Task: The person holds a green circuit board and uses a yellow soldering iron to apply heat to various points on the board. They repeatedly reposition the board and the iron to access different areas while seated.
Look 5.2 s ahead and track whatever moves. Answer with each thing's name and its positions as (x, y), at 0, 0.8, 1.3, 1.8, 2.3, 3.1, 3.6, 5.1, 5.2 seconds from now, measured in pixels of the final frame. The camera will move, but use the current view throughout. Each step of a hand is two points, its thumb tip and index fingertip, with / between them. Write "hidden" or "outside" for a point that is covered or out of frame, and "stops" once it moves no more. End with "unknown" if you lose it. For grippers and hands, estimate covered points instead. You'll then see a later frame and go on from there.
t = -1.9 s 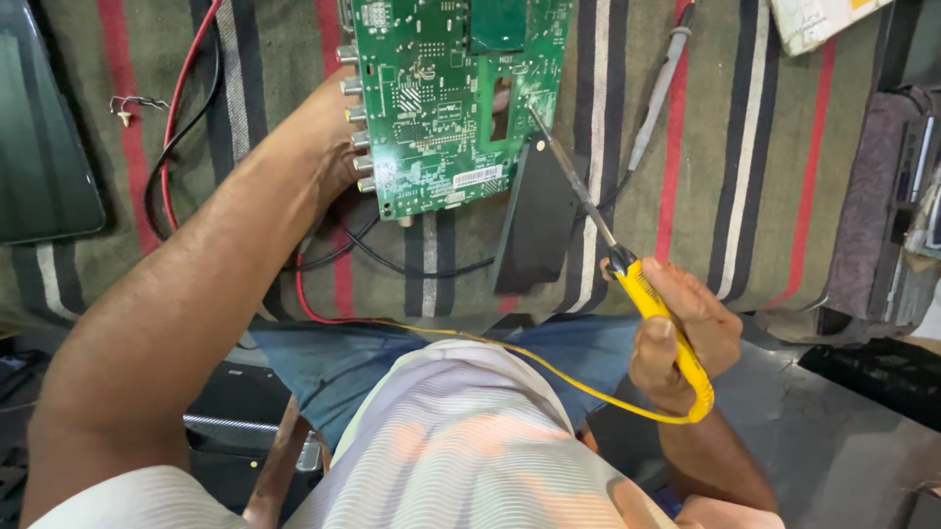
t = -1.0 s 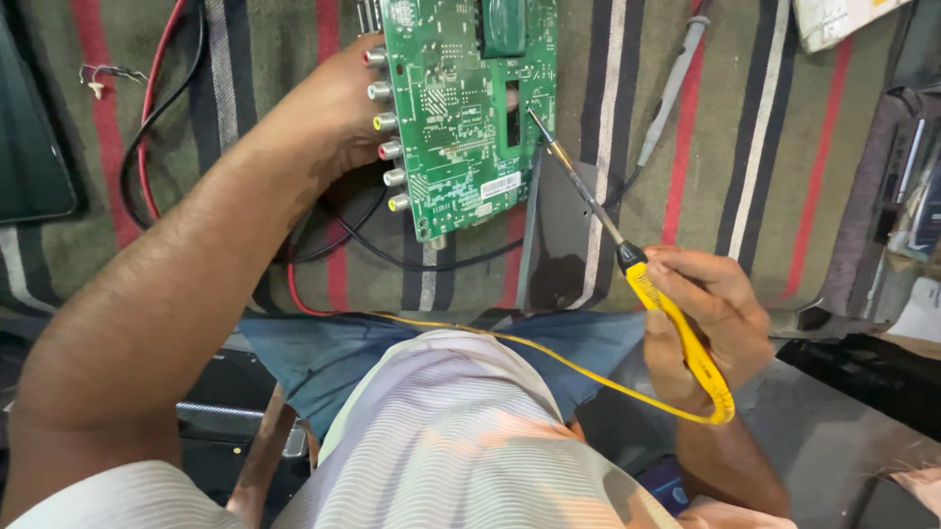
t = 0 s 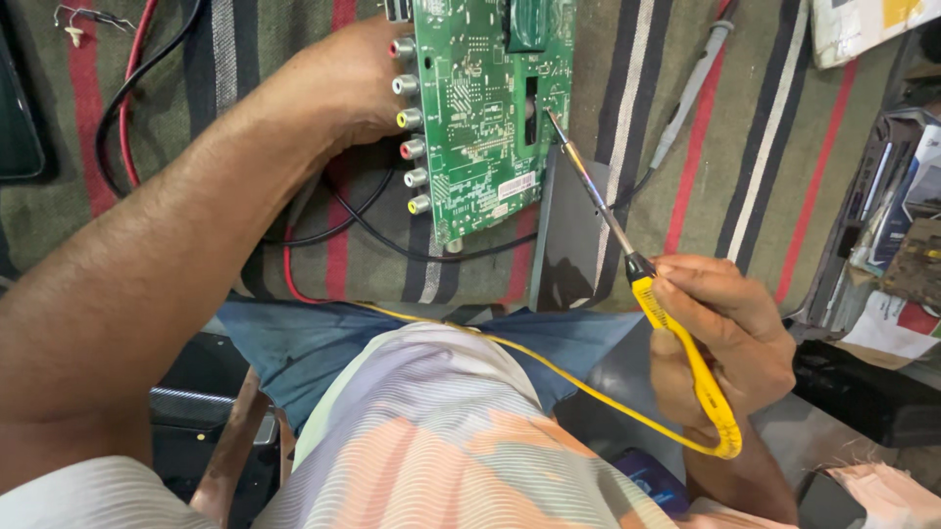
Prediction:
green circuit board with black flap: (493, 103) (491, 102) (493, 101) (501, 76) (511, 64) (509, 61) (527, 53) (588, 73) (584, 78)
yellow soldering iron: (641, 276) (633, 283) (638, 284) (665, 275) (680, 265) (689, 256) (740, 241) (669, 189) (691, 195)
left hand: (484, 98)/(502, 89) (482, 89)/(506, 91) (455, 46)/(441, 81) (472, 39)/(495, 66) (478, 14)/(496, 52) outside/(495, 49) outside/(503, 36) (519, 39)/(559, 49) (507, 40)/(549, 47)
right hand: (655, 308)/(663, 282) (640, 313)/(653, 285) (649, 308)/(657, 286) (689, 307)/(689, 280) (705, 295)/(704, 269) (721, 293)/(719, 261) (800, 302)/(778, 236) (516, 277)/(635, 227) (531, 265)/(651, 224)

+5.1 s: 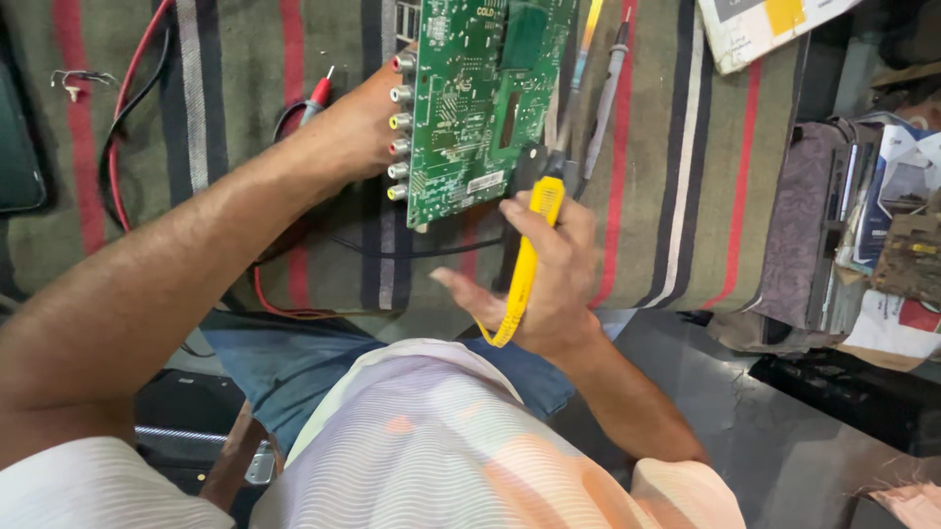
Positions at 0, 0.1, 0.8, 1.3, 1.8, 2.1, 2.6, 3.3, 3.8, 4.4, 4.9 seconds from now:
green circuit board with black flap: (482, 91) (479, 95) (453, 104) (454, 111) (467, 114) (474, 113) (475, 113) stops
yellow soldering iron: (553, 176) (571, 179) (605, 227) (600, 276) (605, 274) (598, 276) (584, 279) (570, 285) (549, 287) (574, 279) (570, 277)
left hand: (433, 72)/(470, 78) (423, 73)/(460, 77) (401, 85)/(430, 79) (420, 96)/(449, 89) (412, 125)/(421, 124) (415, 130)/(418, 129) (408, 128)/(408, 129) (403, 128)/(404, 132) (406, 126)/(407, 128) (406, 123)/(407, 124) (399, 118)/(400, 117)
right hand: (443, 269)/(519, 207) (454, 256)/(532, 204) (623, 289)/(622, 237) (635, 324)/(629, 274) (641, 324)/(632, 278) (632, 322)/(626, 277) (605, 324)/(607, 285) (598, 329)/(591, 288) (560, 334)/(560, 291) (590, 328)/(597, 287) (600, 320)/(593, 284)

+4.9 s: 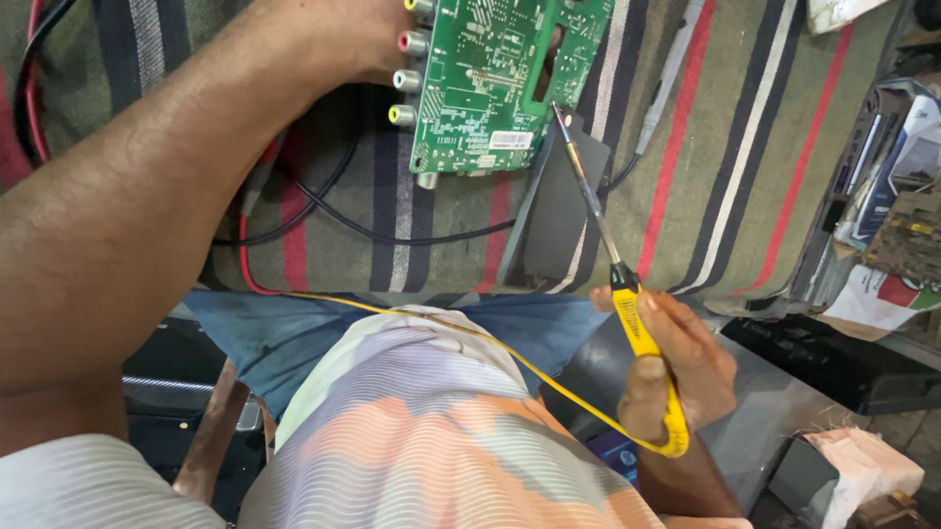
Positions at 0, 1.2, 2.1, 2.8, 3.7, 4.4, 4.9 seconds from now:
green circuit board with black flap: (507, 53) (512, 49) (500, 47) (489, 44) outside outside (463, 0)
yellow soldering iron: (623, 287) (652, 273) (595, 293) (618, 290) (831, 53) outside (537, 50)
left hand: (409, 60)/(411, 58) (411, 58)/(412, 51) (405, 56)/(405, 44) (394, 53)/(393, 39) (485, 42)/(499, 17) (377, 60)/(369, 40) unknown
right hand: (658, 342)/(649, 296) (701, 337)/(675, 285) (613, 348)/(619, 302) (643, 341)/(648, 297) (795, 102)/(805, 51) (505, 82)/outside (442, 168)/(492, 113)

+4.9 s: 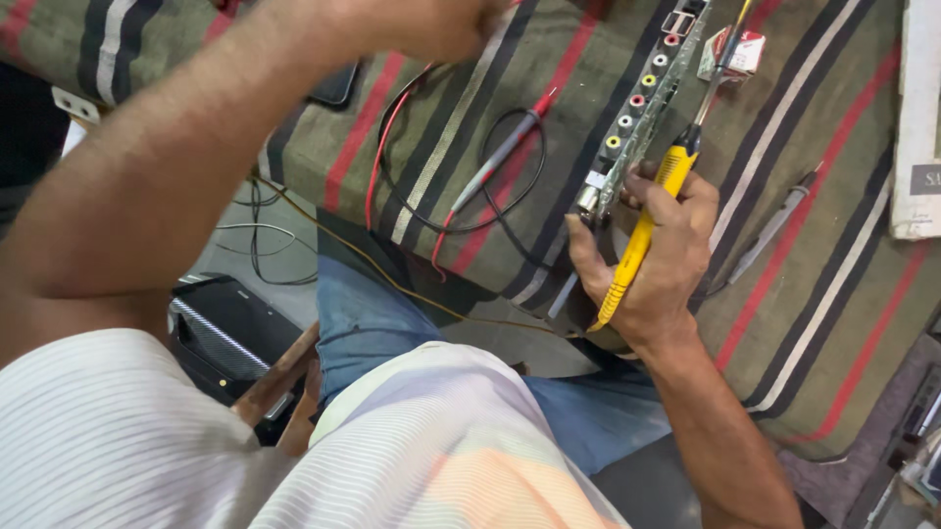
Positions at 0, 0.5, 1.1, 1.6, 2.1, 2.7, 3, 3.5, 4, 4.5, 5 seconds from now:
green circuit board with black flap: (644, 106) (707, 139) (758, 175) (698, 156) (555, 200) (554, 202) (556, 196) (558, 197) (558, 196) (559, 202) (557, 226)
yellow soldering iron: (684, 151) (745, 181) (766, 284) (718, 202) (727, 279) (788, 247) (791, 234) (791, 232) (789, 229) (826, 357) (760, 408)
right hand: (572, 215)/(637, 179) (624, 240)/(700, 210) (710, 259)/(794, 238) (608, 257)/(676, 230) (671, 347)/(729, 297) (799, 290)/(810, 250) (803, 279)/(814, 237) (801, 276)/(813, 235) (803, 274)/(813, 233) (885, 405)/(848, 361) (810, 442)/(784, 411)

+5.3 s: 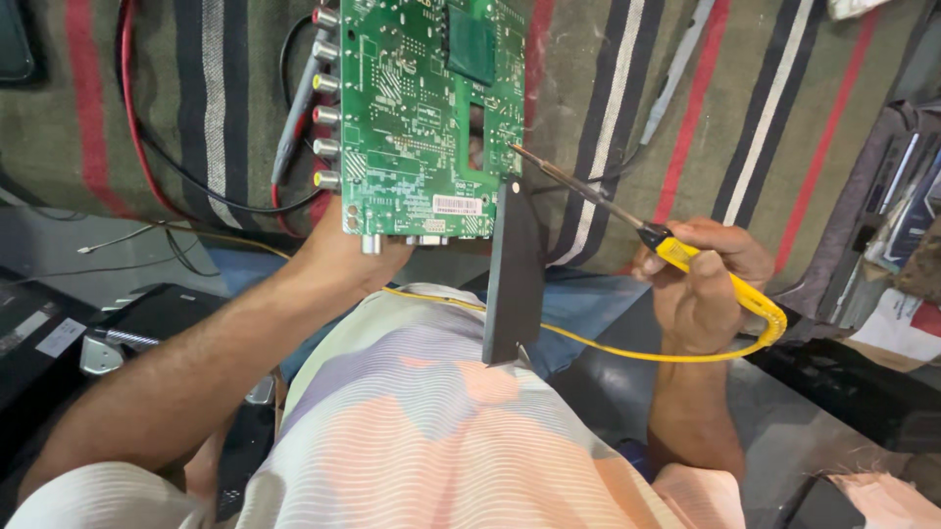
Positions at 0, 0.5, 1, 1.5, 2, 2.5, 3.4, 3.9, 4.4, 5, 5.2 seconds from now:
green circuit board with black flap: (431, 109) (432, 110) (431, 108) (431, 106) (432, 105) (432, 103) (433, 103) (432, 112) (441, 136) (472, 26) outside
yellow soldering iron: (663, 244) (654, 243) (634, 275) (634, 275) (632, 275) (644, 262) (658, 262) (768, 261) (695, 333) (630, 274) (667, 174)
left hand: (456, 179)/(467, 125) (433, 163)/(458, 124) (433, 206)/(453, 171) (442, 189)/(453, 143) (424, 170)/(440, 147) (426, 161)/(448, 136) (428, 215)/(428, 210) (455, 200)/(471, 174) (481, 194)/(502, 175) (500, 93)/(533, 90) outside
right hand: (708, 259)/(682, 238) (698, 264)/(677, 238) (666, 297)/(660, 271) (667, 298)/(661, 276) (660, 294)/(656, 269) (683, 284)/(667, 262) (710, 282)/(693, 258) (755, 335)/(765, 280) (696, 376)/(724, 308) (590, 261)/(589, 276) (626, 188)/(619, 187)

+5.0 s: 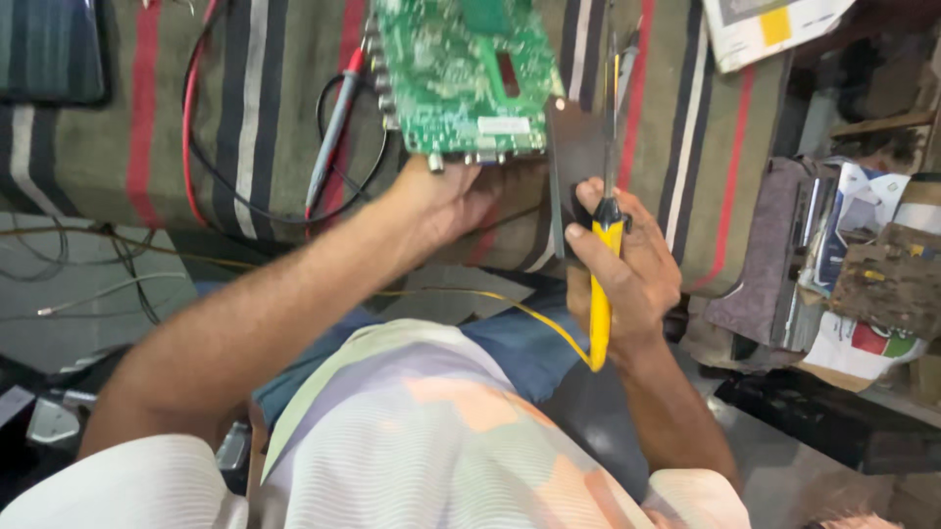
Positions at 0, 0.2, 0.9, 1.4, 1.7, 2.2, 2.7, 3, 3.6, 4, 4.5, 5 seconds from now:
green circuit board with black flap: (468, 62) outside outside outside outside (472, 12) (462, 28) (463, 25) (465, 23) (467, 18) (454, 26) (444, 22)
yellow soldering iron: (607, 225) (625, 151) (641, 123) (660, 102) (655, 112) (603, 183) (597, 175) (597, 173) (610, 172) (597, 171) (585, 177) (573, 182)
left hand: (490, 112)/(515, 110) (512, 15)/(532, 9) outside outside outside outside outside/(417, 44) outside/(377, 31) outside/(373, 30) outside/(384, 28) outside/(381, 26) outside/(378, 19)
right hand: (575, 224)/(576, 225) (595, 170)/(592, 159) (617, 142)/(613, 130) (641, 138)/(638, 109) (616, 154)/(635, 115) (614, 211)/(622, 169) (610, 201)/(612, 162) (608, 197)/(610, 160) (637, 197)/(616, 161) (617, 194)/(609, 159) (599, 200)/(597, 164) (584, 205)/(587, 167)

